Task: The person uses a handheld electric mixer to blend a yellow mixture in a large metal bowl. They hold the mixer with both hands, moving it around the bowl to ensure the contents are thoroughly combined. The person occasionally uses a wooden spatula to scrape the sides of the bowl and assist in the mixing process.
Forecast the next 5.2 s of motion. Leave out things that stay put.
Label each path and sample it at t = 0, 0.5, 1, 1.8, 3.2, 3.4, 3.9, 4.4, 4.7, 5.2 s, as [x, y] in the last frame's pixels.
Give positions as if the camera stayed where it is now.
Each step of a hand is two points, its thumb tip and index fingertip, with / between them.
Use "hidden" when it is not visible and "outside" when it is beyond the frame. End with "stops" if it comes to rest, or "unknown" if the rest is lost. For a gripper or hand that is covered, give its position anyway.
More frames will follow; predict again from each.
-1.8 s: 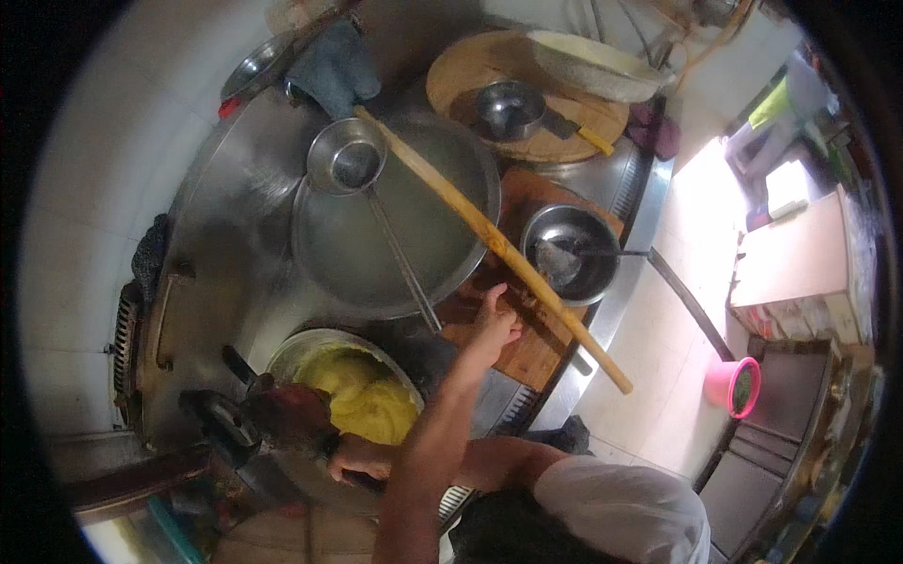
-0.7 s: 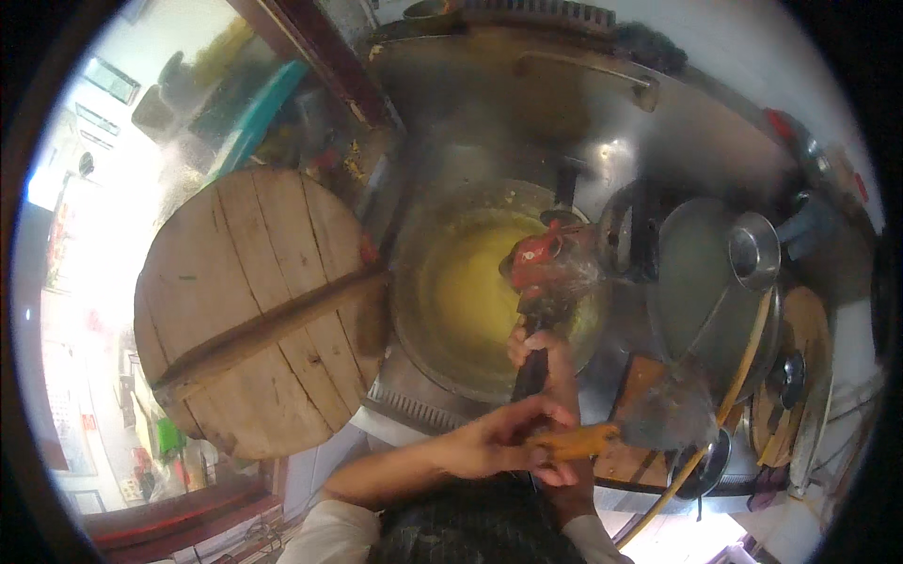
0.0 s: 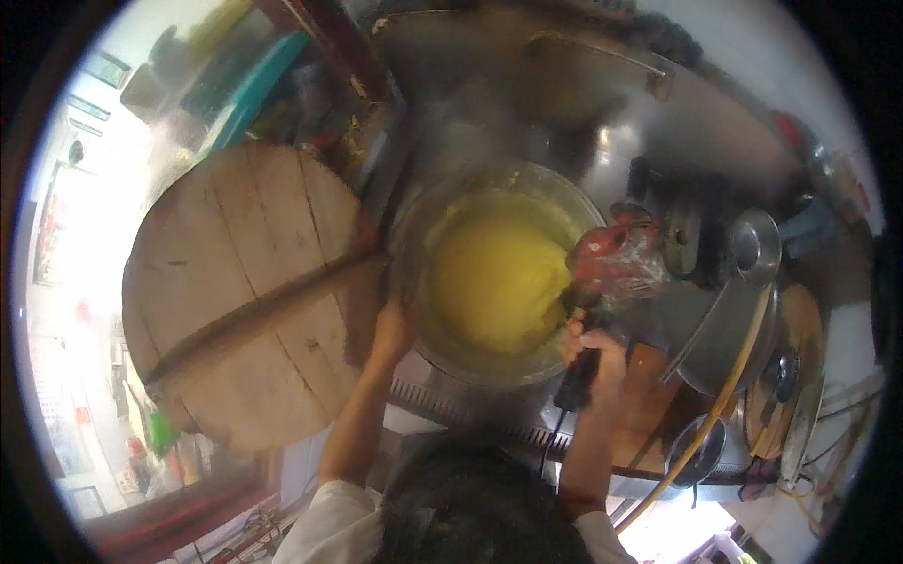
red handheld electric mixer: [621, 261] [579, 291] [574, 227] [620, 325] [613, 297] [605, 311] [575, 257] [608, 265] [614, 306] [551, 298]
metal scraper spatula with wooden handle: hidden hidden hidden [503, 218] hidden hidden [450, 188] [421, 273] hidden hidden
left hand: [412, 301]/[407, 293] [409, 317]/[396, 300] [434, 253]/[427, 242] [481, 222]/[481, 218] [400, 289]/[400, 287] [399, 273]/[406, 263] [430, 212]/[437, 204] [427, 234]/[434, 227] [403, 290]/[402, 275] [413, 327]/[408, 317]
right hand: [587, 339]/[581, 318] [560, 388]/[550, 364] [552, 314]/[545, 289] [586, 414]/[580, 384] [587, 389]/[579, 361] [578, 405]/[567, 377] [547, 340]/[541, 312] [584, 347]/[579, 322] [585, 392]/[578, 365] [539, 387]/[525, 361]

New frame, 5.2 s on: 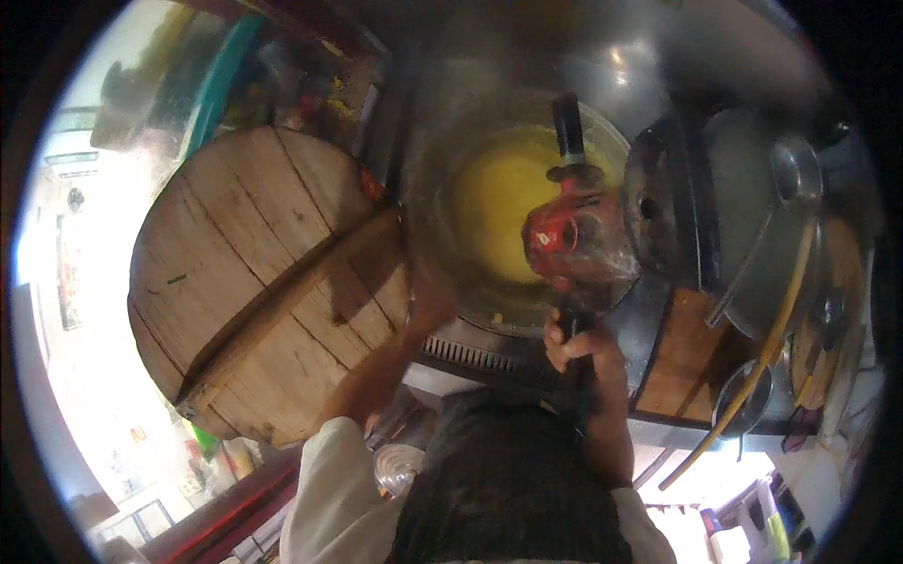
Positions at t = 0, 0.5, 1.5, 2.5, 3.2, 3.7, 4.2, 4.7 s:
red handheld electric mixer: [581, 241] [593, 159] [586, 226] [655, 195] [571, 161] [620, 144] [653, 207] [600, 175]
metal scraper spatula with wooden handle: hidden hidden hidden [526, 306] [606, 244] [586, 270] [562, 302] hidden
left hand: [440, 282]/[434, 271] [463, 304]/[466, 291] [449, 289]/[454, 275] [523, 316]/[527, 306] [589, 280]/[588, 264] [575, 297]/[579, 281] [544, 324]/[557, 307] [581, 283]/[579, 270]
right hand: [576, 346]/[559, 315] [580, 269]/[568, 239] [583, 343]/[564, 310] [636, 295]/[620, 270] [560, 276]/[544, 263] [605, 236]/[586, 226] [633, 317]/[619, 290] [585, 275]/[567, 269]

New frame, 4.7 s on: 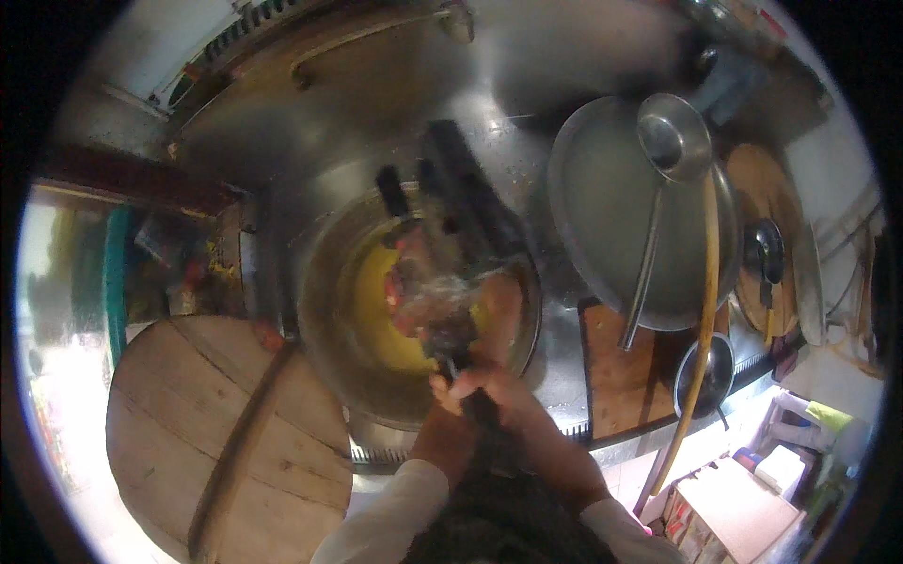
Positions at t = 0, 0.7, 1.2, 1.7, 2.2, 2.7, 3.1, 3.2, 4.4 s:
red handheld electric mixer: [437, 272] [445, 228] [522, 308] [458, 314] [459, 256] [527, 302] [435, 342] [419, 335] [461, 325]
metal scraper spatula with wooden handle: hidden hidden hidden hidden hidden [344, 440] [331, 479] [331, 489] [334, 494]
left hand: [490, 351]/[484, 338] [484, 317]/[481, 309] [334, 255]/[329, 248] [339, 250]/[336, 245] [331, 328]/[330, 320] [356, 428]/[355, 413] [359, 483]/[356, 466] [360, 491]/[354, 475] [408, 237]/[416, 237]
right hand: [454, 379]/[440, 376] [471, 340]/[455, 324] [543, 420]/[519, 388] [490, 416]/[462, 390] [480, 360]/[463, 333] [550, 407]/[523, 375] [482, 438]/[457, 413] [465, 431]/[444, 407] [518, 431]/[495, 405]

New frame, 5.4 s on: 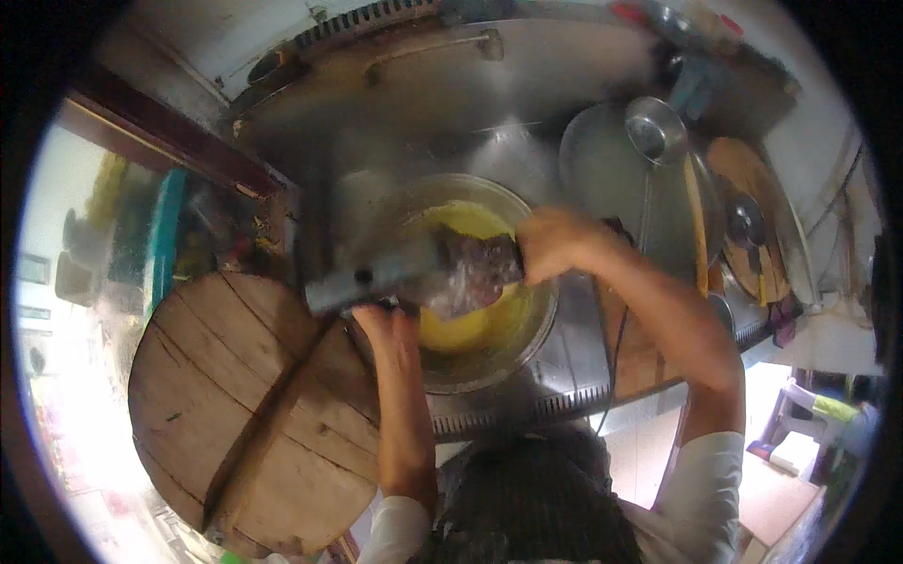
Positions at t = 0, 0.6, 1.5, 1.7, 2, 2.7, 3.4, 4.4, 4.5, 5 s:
red handheld electric mixer: [454, 278] [479, 318] [478, 293] [480, 304] [487, 304] [475, 303] [452, 288] [457, 311] [450, 298] [468, 312]
left hand: [364, 273]/[371, 280] [390, 276]/[381, 288] [375, 270]/[374, 278] [398, 255]/[389, 261] [393, 272]/[388, 285] [368, 278]/[368, 285] [354, 293]/[362, 304] [366, 288]/[367, 301] [360, 290]/[366, 301] [380, 264]/[379, 275]
right hand: [538, 275]/[545, 264] [519, 328]/[528, 317] [533, 313]/[544, 293] [527, 330]/[534, 310] [528, 318]/[537, 298] [530, 319]/[532, 295] [543, 292]/[540, 271] [528, 310]/[533, 295] [532, 295]/[537, 284] [527, 342]/[534, 322]

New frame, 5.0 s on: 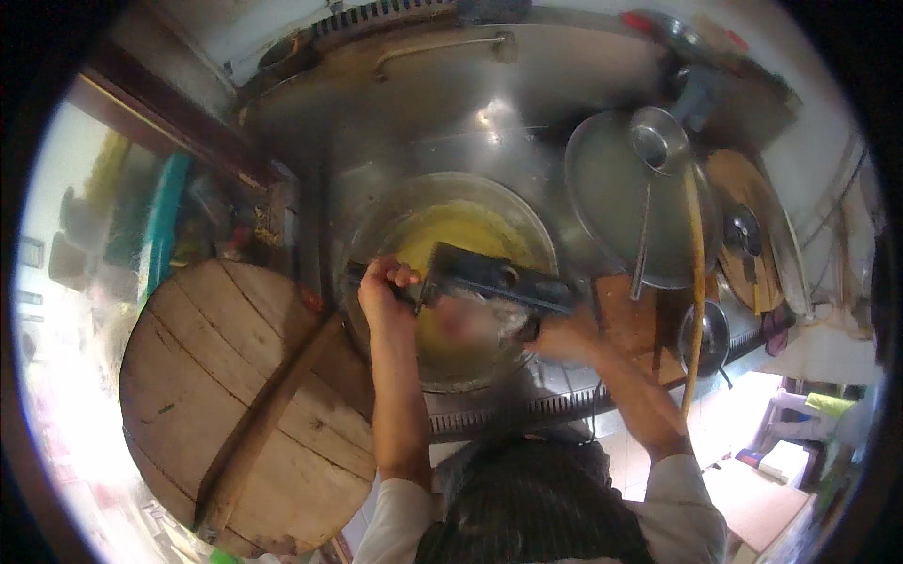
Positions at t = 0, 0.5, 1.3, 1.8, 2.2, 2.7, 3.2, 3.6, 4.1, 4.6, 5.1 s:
red handheld electric mixer: [474, 309] [438, 315] [506, 300] [448, 307] [480, 284] [490, 294] [456, 300] [495, 297] [464, 326] [467, 290] [500, 303]
left hand: [388, 257]/[387, 268] [393, 227]/[388, 231] [492, 211]/[465, 209] [404, 216]/[383, 211] [454, 202]/[456, 201] [468, 220]/[446, 193] [424, 217]/[409, 207] [473, 223]/[469, 221] [430, 244]/[410, 226] [457, 206]/[451, 198] [475, 223]/[467, 218]
right hand: [531, 342]/[537, 322] [472, 376]/[473, 373] [512, 391]/[508, 387] [478, 361]/[479, 355] [497, 380]/[496, 379] [500, 386]/[499, 383] [485, 365]/[486, 354] [509, 398]/[509, 394] [469, 384]/[466, 358] [490, 376]/[496, 381] [509, 394]/[509, 392]

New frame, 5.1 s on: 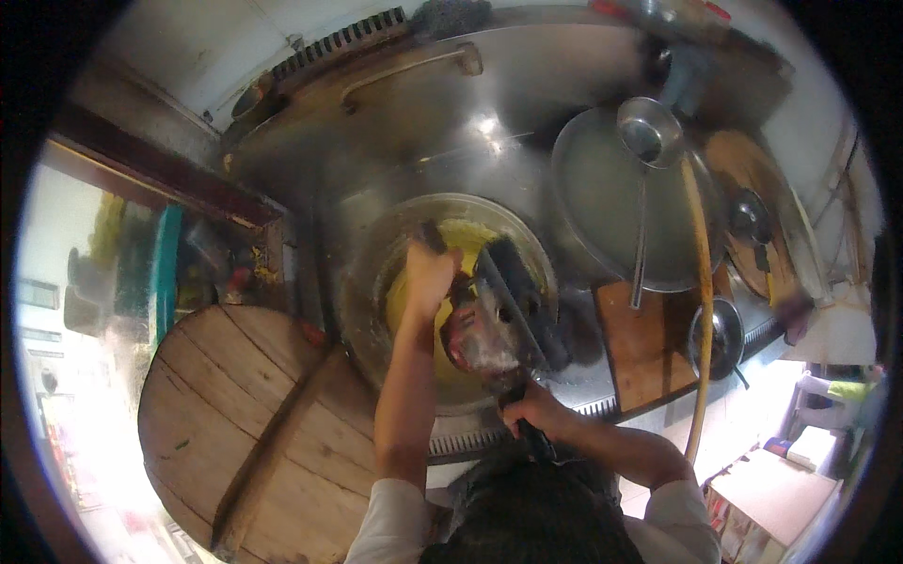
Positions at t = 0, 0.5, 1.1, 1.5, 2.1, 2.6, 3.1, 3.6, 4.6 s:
red handheld electric mixer: [487, 329] [425, 327] [473, 328] [440, 342] [468, 304] [509, 305] [472, 240] [547, 244] [491, 278]
metal scraper spatula with wooden handle: hidden hidden hidden hidden hidden hidden [372, 427] [373, 178] [379, 343]
left hand: [454, 249]/[445, 245] [372, 257]/[361, 250] [445, 252]/[441, 251] [391, 264]/[371, 253] [445, 214]/[436, 203] [404, 382]/[392, 368] [387, 448]/[375, 434] [370, 197]/[369, 195] [373, 383]/[373, 374]
right hand: [504, 418]/[504, 415] [471, 389]/[475, 376] [493, 420]/[496, 412] [474, 412]/[465, 402] [490, 379]/[485, 369] [530, 386]/[512, 371] [485, 324]/[471, 309] [562, 320]/[542, 310] [511, 359]/[492, 349]

